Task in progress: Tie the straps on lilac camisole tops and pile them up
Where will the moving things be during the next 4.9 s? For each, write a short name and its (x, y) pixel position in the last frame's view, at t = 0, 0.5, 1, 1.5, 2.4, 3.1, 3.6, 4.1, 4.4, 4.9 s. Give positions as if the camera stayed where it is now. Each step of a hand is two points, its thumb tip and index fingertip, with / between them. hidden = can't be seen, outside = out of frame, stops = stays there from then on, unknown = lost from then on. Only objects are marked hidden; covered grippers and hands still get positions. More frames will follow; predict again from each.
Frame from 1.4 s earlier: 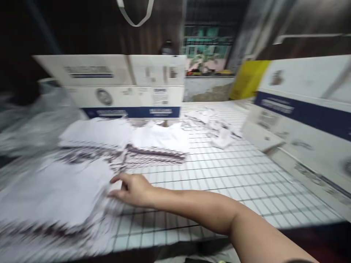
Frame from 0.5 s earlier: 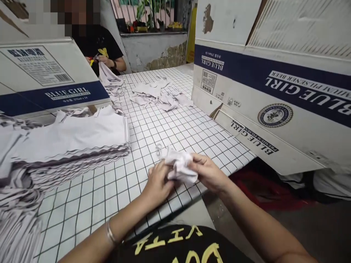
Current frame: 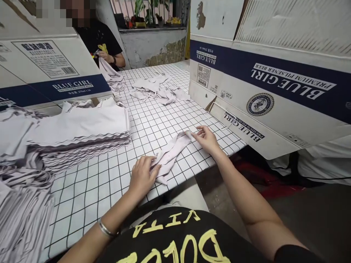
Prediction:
lilac camisole top: (172, 154) (159, 148) (159, 140) (165, 164) (167, 166) (164, 174) (199, 121) (176, 85) (172, 155) (162, 169)
left hand: (159, 165)/(157, 161) (127, 150)/(130, 147) (122, 137)/(122, 144) (140, 166)/(137, 166) (139, 191)/(142, 192) (168, 155)/(165, 128) (162, 144)/(163, 144) (142, 93)/(143, 96) (148, 177)/(156, 178) (162, 193)/(165, 175)
right hand: (191, 135)/(195, 129) (190, 124)/(194, 123) (201, 124)/(202, 122) (190, 147)/(192, 144) (201, 145)/(201, 142) (163, 150)/(162, 142) (227, 65)/(228, 67) (211, 84)/(212, 80) (207, 155)/(204, 155) (142, 147)/(153, 146)

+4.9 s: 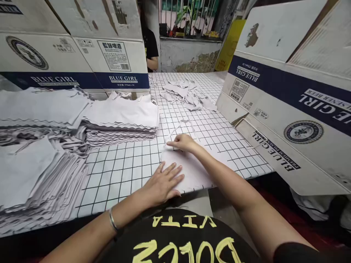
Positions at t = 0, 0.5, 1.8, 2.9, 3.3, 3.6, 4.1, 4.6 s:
left hand: (180, 193)/(185, 176) (180, 202)/(187, 181) (179, 137)/(176, 141) (178, 131)/(179, 132) (180, 132)/(179, 135) (181, 134)/(179, 135) (178, 132)/(177, 133) (177, 134)/(179, 133)
right hand: (168, 144)/(177, 146) (168, 114)/(167, 116) (192, 136)/(189, 131) (190, 132)/(187, 131) (186, 135)/(186, 133) (184, 133)/(185, 133) (185, 135)/(185, 134) (184, 134)/(182, 132)

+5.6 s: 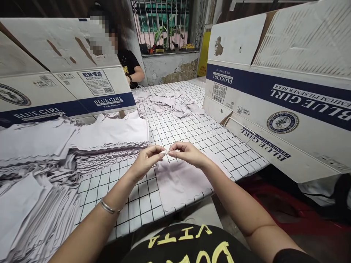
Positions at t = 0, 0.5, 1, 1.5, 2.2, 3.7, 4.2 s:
left hand: (165, 154)/(166, 153) (166, 154)/(165, 156) (164, 156)/(164, 160) (164, 126)/(162, 124) (162, 149)/(165, 131) (160, 153)/(162, 153) (169, 169)/(170, 169)
right hand: (170, 153)/(170, 154) (169, 152)/(170, 152) (167, 152)/(168, 154) (186, 123)/(189, 119) (175, 140)/(172, 137) (190, 186)/(188, 186) (182, 168)/(181, 167)

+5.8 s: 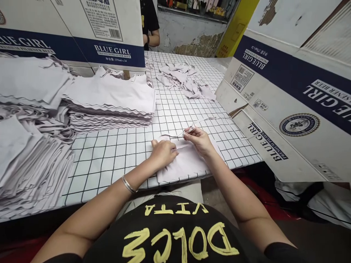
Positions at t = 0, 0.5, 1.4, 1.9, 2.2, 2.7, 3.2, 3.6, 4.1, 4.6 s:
lilac camisole top: (184, 161) (183, 161) (182, 162) (179, 161) (180, 159) (183, 162) (181, 160) (182, 159) (182, 160) (199, 166)
left hand: (179, 151)/(175, 154) (178, 149)/(178, 150) (177, 150)/(176, 152) (165, 167)/(172, 151) (170, 189)/(178, 170) (183, 148)/(180, 150) (206, 123)/(203, 126) (201, 113)/(200, 106) (203, 96)/(191, 80) (230, 139)/(258, 116)
right hand: (186, 135)/(186, 131) (182, 145)/(182, 142) (176, 147)/(177, 145) (166, 125)/(170, 120) (153, 121)/(157, 116) (202, 158)/(201, 148) (204, 161)/(203, 151) (205, 161)/(203, 151) (204, 162)/(203, 152) (242, 140)/(228, 140)

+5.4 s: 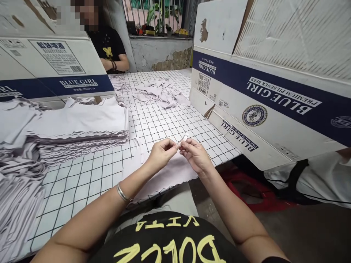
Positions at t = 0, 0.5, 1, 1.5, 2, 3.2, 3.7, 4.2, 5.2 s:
lilac camisole top: (163, 172) (164, 170) (164, 171) (162, 173) (162, 173) (165, 170) (167, 175) (72, 52) (84, 119)
left hand: (180, 146)/(176, 151) (171, 162)/(166, 159) (172, 162)/(170, 161) (173, 161)/(170, 163) (172, 161)/(169, 163) (142, 166)/(138, 164) (122, 178)/(114, 177) outside unknown
right hand: (183, 142)/(185, 145) (176, 147)/(180, 141) (174, 150)/(177, 144) (175, 158)/(173, 155) (175, 157)/(174, 156) (184, 144)/(191, 143) (190, 156)/(193, 153) (124, 50)/(124, 48) (167, 105)/(166, 106)

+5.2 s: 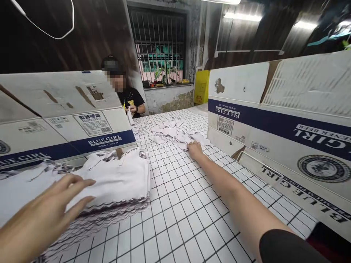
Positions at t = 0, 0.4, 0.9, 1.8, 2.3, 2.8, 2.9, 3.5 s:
lilac camisole top: (184, 140) (190, 203) outside (224, 259) (219, 254) (223, 246) (215, 222) (207, 206)
right hand: (188, 150)/(186, 150) (207, 236)/(203, 238) (238, 233)/(239, 240) (250, 245)/(250, 246) (235, 203)/(231, 200) (248, 241)/(235, 227) (247, 211)/(243, 208) (196, 238)/(198, 237)

